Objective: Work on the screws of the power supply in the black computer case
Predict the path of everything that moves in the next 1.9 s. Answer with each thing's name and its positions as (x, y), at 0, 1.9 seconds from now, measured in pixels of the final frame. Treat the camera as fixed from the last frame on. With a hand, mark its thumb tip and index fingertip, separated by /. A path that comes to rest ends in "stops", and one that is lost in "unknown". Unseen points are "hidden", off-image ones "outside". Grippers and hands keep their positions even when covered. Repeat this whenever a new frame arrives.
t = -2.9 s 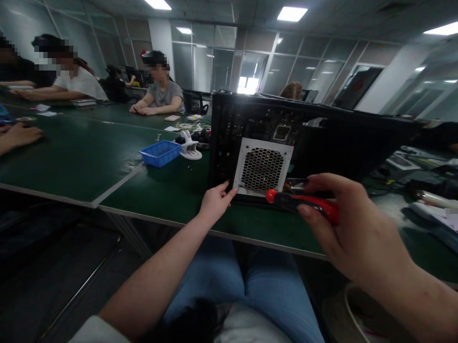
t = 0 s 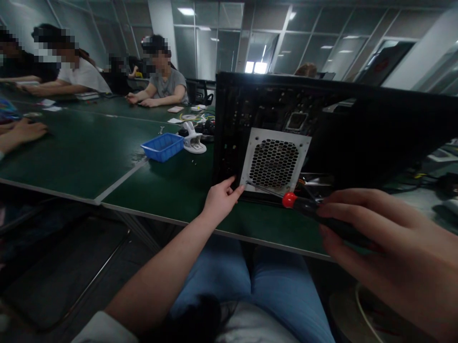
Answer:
red and black screwdriver: (322, 215) (299, 217)
right hand: (330, 226)/(315, 214) (300, 226)/(300, 196)

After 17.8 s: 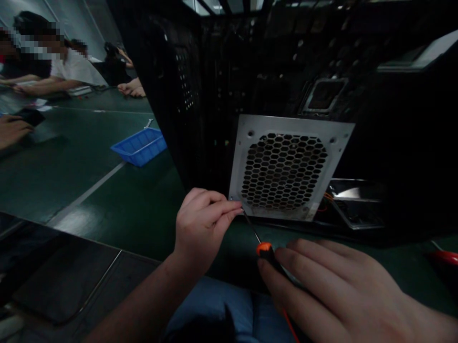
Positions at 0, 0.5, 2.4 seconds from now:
orange and black screwdriver: (270, 259) (269, 261) (288, 262)
left hand: (236, 204)/(240, 204) (237, 203)/(234, 205) (208, 234)/(211, 238)
right hand: (303, 283)/(265, 266) (300, 282)/(266, 267) (264, 255)/(258, 238)

